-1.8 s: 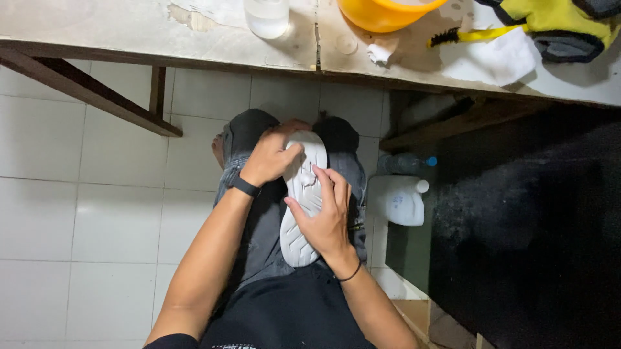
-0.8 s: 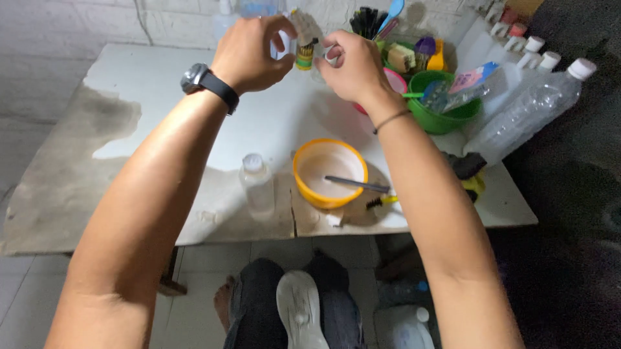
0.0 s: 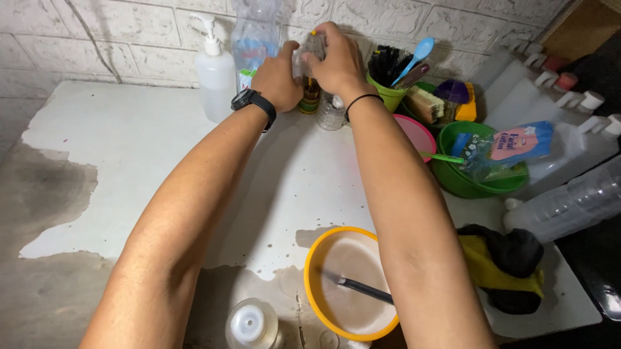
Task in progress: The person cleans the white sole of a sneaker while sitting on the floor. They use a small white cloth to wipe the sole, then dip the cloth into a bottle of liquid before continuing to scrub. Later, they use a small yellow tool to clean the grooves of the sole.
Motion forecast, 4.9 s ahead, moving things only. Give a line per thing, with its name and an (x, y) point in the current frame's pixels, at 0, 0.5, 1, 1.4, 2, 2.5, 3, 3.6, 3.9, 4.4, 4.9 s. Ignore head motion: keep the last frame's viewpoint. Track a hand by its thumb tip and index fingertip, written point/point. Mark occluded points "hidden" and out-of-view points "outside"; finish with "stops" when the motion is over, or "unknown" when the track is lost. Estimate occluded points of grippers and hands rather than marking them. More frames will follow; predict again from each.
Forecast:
small yellow tool: hidden hidden (309, 61) (283, 57) (261, 90) outside outside outside outside outside outside
small clear jar: (310, 50) (313, 61) (322, 45) (311, 67) hidden hidden hidden hidden hidden hidden hidden
left hand: (295, 78)/(297, 45) (297, 76)/(301, 81) (306, 68)/(309, 76) (285, 62)/(278, 80) (268, 90)/(272, 117) outside outside outside outside outside outside
right hand: (307, 53)/(316, 33) (313, 51)/(326, 38) (327, 35)/(338, 28) (308, 66)/(314, 57) (316, 82)/(321, 67) outside outside outside outside outside outside

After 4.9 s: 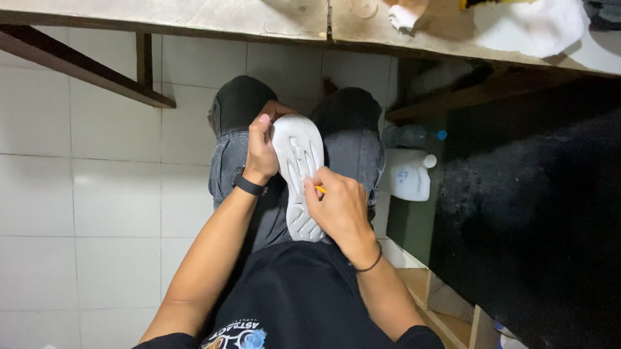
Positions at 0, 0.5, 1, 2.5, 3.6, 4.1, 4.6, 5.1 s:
small white cloth: (307, 179) (300, 154) hidden (295, 149) (312, 161) (312, 152) stops
left hand: (267, 115)/(298, 114) (269, 117)/(299, 114) (273, 120)/(301, 118) (270, 122)/(298, 120) (274, 122)/(297, 119) (261, 127)/(278, 125) (280, 122)/(299, 119) (279, 121)/(297, 116)
right hand: (308, 183)/(318, 189) (298, 161)/(302, 174) (299, 162)/(300, 168) (296, 157)/(303, 169) (312, 164)/(319, 179) (316, 155)/(319, 169) (320, 171)/(324, 185) (316, 160)/(319, 174)

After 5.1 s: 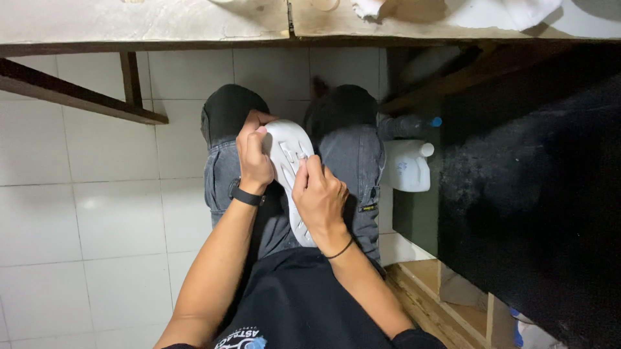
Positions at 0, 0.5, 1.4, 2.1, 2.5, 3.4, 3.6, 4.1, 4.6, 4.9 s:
small yellow tool: hidden hidden hidden hidden hidden hidden hidden (322, 176) (315, 165) (331, 181)
left hand: (261, 126)/(279, 120) (264, 129)/(283, 124) (262, 127)/(280, 122) (263, 127)/(280, 120) (266, 132)/(287, 124) (264, 130)/(283, 122) (266, 130)/(284, 123) (265, 129)/(283, 122) (255, 127)/(282, 121) (234, 130)/(265, 118)
right hand: (304, 162)/(309, 176) (314, 187)/(320, 194) (307, 169)/(312, 182) (300, 160)/(307, 171) (316, 183)/(316, 188) (305, 158)/(315, 173) (314, 177)/(326, 188) (312, 166)/(315, 177) (305, 154)/(312, 168) (313, 168)/(319, 173)

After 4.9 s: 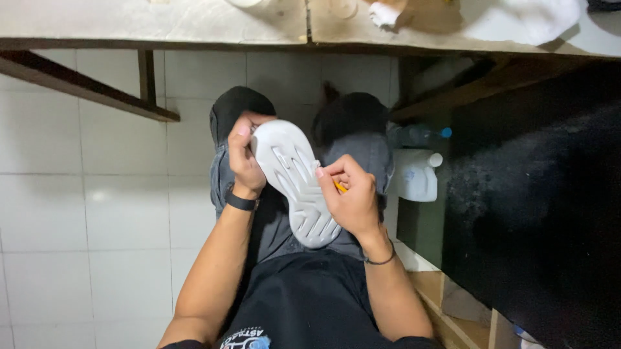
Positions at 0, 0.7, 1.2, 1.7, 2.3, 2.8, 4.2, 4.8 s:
white-soled sneaker: (298, 184) (292, 173) (289, 164) (290, 164) (290, 162) (286, 169) (291, 169) (294, 176)
small white cloth: (316, 165) (308, 176) (278, 171) (275, 165) (279, 170) (292, 170) (274, 146) (292, 157)
small yellow tool: (339, 185) (330, 196) hidden hidden hidden (306, 182) hidden hidden
left hand: (246, 129)/(277, 120) (236, 133)/(269, 114) (233, 129)/(270, 116) (234, 125)/(270, 119) (228, 124)/(270, 116) (229, 129)/(265, 115) (250, 131)/(275, 118) (248, 132)/(276, 121)
right hand: (322, 171)/(326, 177) (308, 178)/(310, 179) (283, 175)/(289, 185) (277, 169)/(286, 184) (283, 172)/(291, 189) (297, 175)/(306, 185) (283, 156)/(288, 169) (294, 165)/(305, 183)

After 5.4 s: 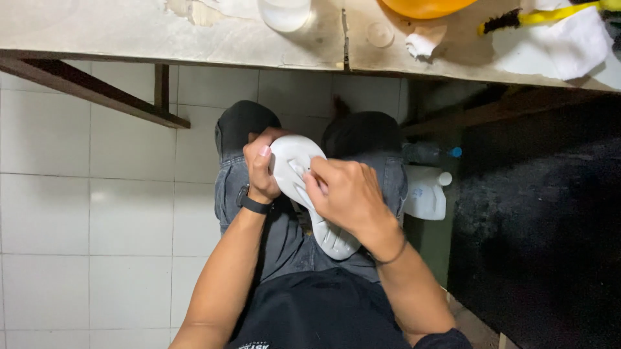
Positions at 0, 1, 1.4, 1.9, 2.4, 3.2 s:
white-soled sneaker: (311, 194) (320, 187) (323, 191) (327, 189) stops
left hand: (267, 147)/(296, 137) (281, 145)/(300, 138) (287, 144)/(306, 137) (283, 140)/(301, 137) (293, 142)/(306, 140) (291, 142)/(306, 140)
right hand: (309, 177)/(322, 185) (319, 193)/(324, 208) (329, 214)/(335, 221) (352, 219)/(358, 233) (346, 220)/(346, 223) (348, 224)/(347, 229)

